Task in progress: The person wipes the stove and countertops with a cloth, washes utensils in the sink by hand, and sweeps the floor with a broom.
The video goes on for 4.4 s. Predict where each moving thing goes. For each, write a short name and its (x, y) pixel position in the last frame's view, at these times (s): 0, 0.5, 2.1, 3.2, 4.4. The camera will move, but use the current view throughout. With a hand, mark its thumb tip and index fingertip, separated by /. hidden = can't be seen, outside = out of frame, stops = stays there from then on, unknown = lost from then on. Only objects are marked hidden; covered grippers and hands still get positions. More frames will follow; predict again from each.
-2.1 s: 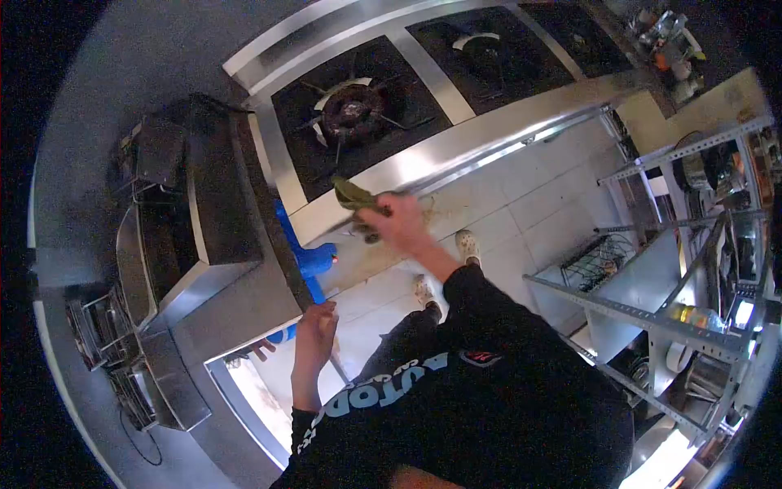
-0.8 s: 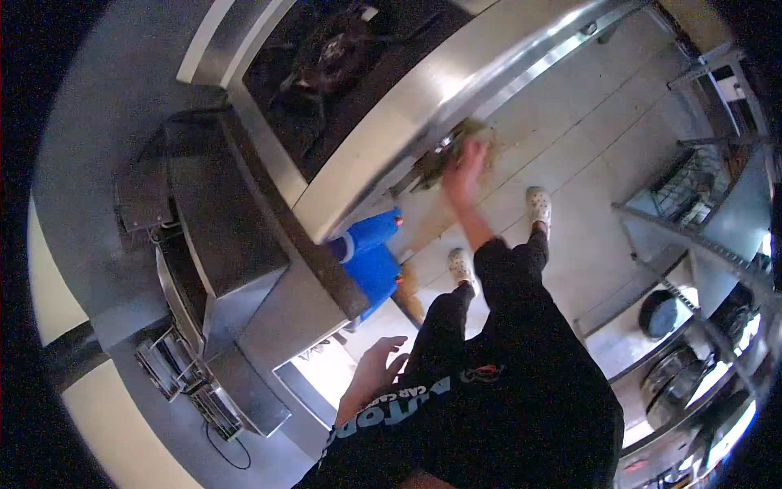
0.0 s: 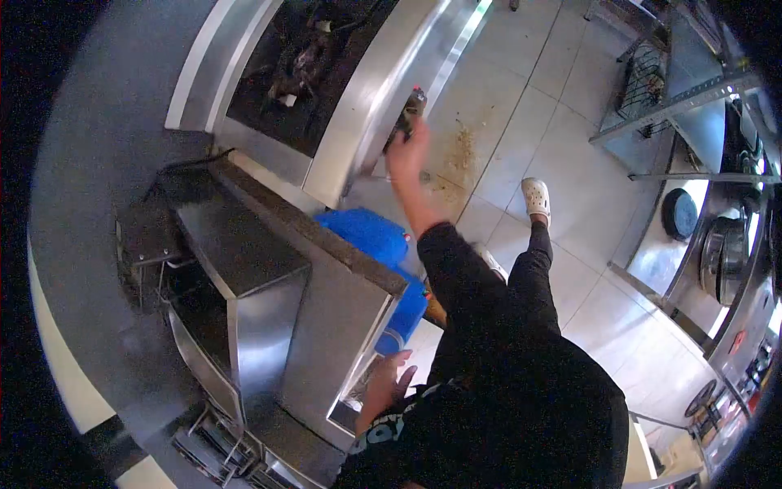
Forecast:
olive green cloth: (407, 120) (465, 119) (372, 164) (405, 69) outside
left hand: (412, 370)/(408, 358) (424, 355)/(420, 339) (428, 337)/(428, 326) (424, 341)/(418, 325) (541, 122)/(527, 121)
right hand: (400, 134)/(411, 120) (482, 105)/(486, 98) (368, 137)/(381, 115) (368, 109)/(369, 94) outside

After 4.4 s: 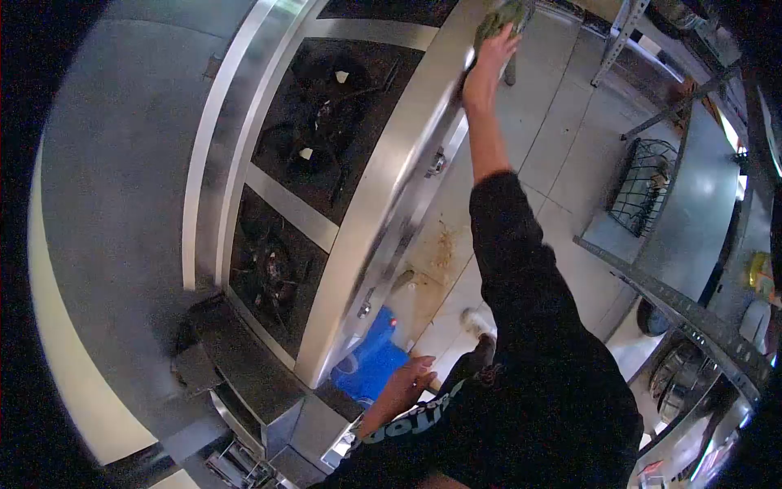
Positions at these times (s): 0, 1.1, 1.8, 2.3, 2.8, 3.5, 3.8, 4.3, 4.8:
olive green cloth: (505, 21) (426, 50) (511, 20) outside outside (418, 16) (367, 18) outside (303, 2)
left hand: (432, 375)/(430, 361) (411, 338)/(405, 319) (502, 159)/(492, 159) (505, 170)/(496, 167) (478, 190)/(467, 185) (447, 201)/(433, 191) (478, 181)/(462, 183) (519, 60)/(511, 70) (516, 74)/(500, 81)
right hand: (474, 59)/(500, 39) (422, 59)/(437, 34) (499, 11)/(509, 4) outside outside (453, 44)/(410, 29) (358, 30)/(343, 39) outside (311, 0)/(299, 11)

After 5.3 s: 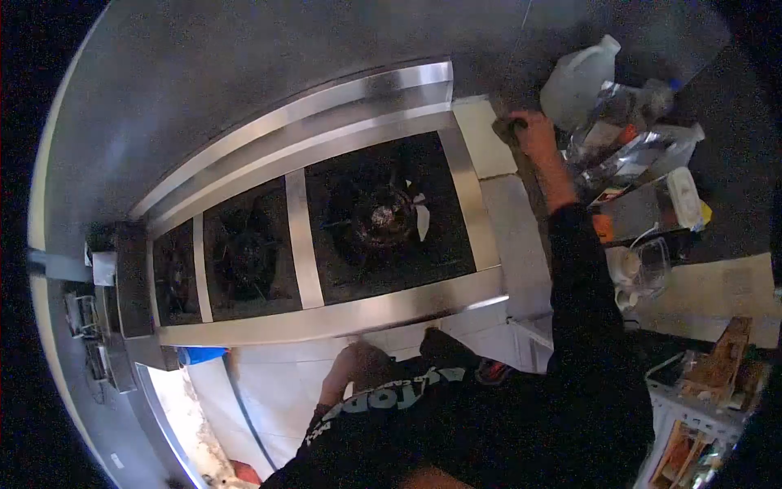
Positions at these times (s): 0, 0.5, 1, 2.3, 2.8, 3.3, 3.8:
olive green cloth: (510, 130) (442, 115) (493, 157) (301, 110) (463, 78) (445, 103) (444, 109)
left hand: (369, 358)/(375, 352) (371, 351)/(367, 344) (364, 357)/(357, 349) (361, 379)/(352, 374) (364, 339)/(362, 330) (378, 349)/(372, 344) (351, 376)/(346, 368)
right hand: (510, 129)/(503, 114) (430, 122)/(431, 116) (489, 131)/(492, 127) (296, 130)/(267, 126) (482, 85)/(455, 71) (438, 106)/(455, 115) (431, 115)/(467, 105)

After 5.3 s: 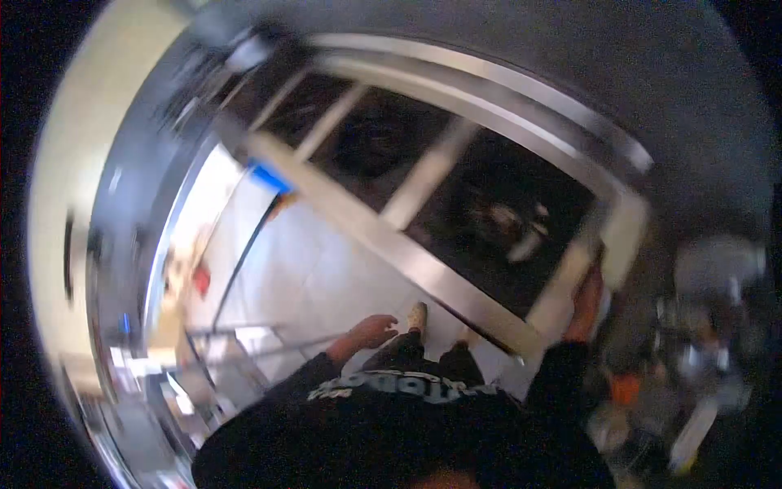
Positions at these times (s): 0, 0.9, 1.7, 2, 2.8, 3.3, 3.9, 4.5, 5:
olive green cloth: (591, 279) (330, 209) (275, 82) (302, 48) (240, 96) (270, 60) (202, 110) (214, 109) (233, 132)
left hand: (396, 334)/(395, 324) (287, 288)/(288, 291) (240, 290)/(242, 291) (224, 272)/(227, 274) (209, 221)/(211, 223) (204, 133)/(207, 121) (199, 157)/(202, 146) (189, 175)/(190, 169) (195, 175)/(197, 169)
right hand: (586, 261)/(579, 250) (330, 196)/(337, 181) (279, 65)/(278, 63) (302, 43)/(305, 49) (240, 96)/(243, 90) (269, 57)/(273, 52) (202, 113)/(200, 104) (213, 109)/(210, 105) (232, 132)/(235, 128)

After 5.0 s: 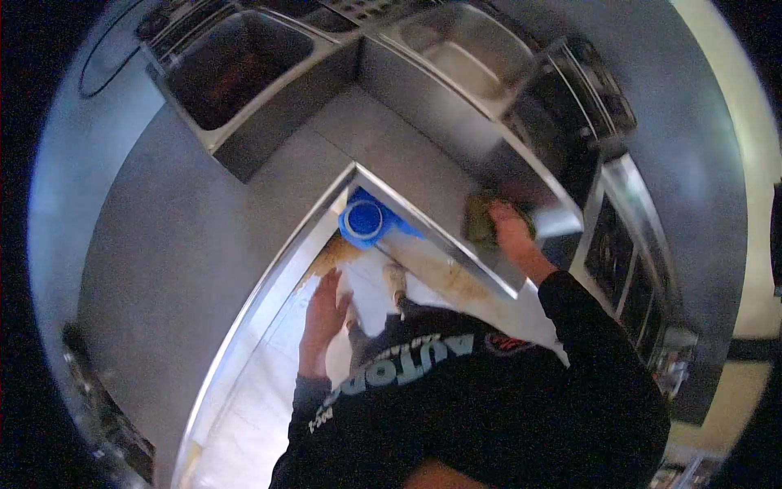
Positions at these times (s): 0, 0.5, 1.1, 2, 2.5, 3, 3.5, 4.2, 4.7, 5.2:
olive green cloth: (492, 218) (457, 213) (510, 243) (372, 118) (196, 336) (173, 458) outside hidden hidden hidden
left hand: (349, 294)/(338, 271) (479, 117)/(487, 92) (456, 92)/(465, 74) (185, 280)/(182, 273) outside outside outside unknown
right hand: (499, 222)/(491, 207) (434, 225)/(454, 201) (476, 226)/(516, 223) (350, 127)/(358, 102) (195, 367)/(178, 333) (192, 468)/(174, 467) outside (99, 417)/(86, 407) (120, 437)/(115, 430) (110, 423)/(109, 420)

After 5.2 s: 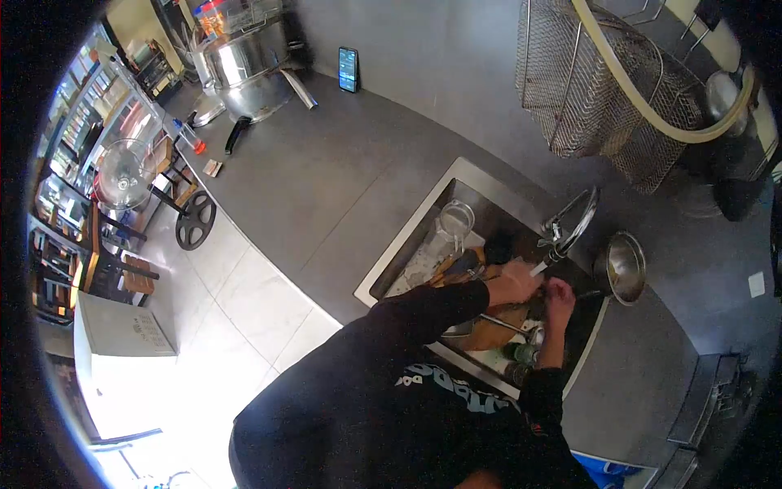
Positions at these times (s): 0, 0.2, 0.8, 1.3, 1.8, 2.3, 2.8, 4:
left hand: (530, 286)/(530, 278) (528, 278)/(525, 269) (518, 283)/(519, 271) (515, 262)/(515, 255) (526, 280)/(534, 268) (519, 277)/(518, 270) (525, 284)/(529, 287) (512, 303)/(517, 310)
right hand: (548, 284)/(548, 281) (527, 290)/(528, 283) (560, 275)/(558, 270) (520, 300)/(521, 276) (524, 284)/(518, 278) (487, 296)/(498, 284) (532, 304)/(536, 300) (506, 309)/(519, 309)

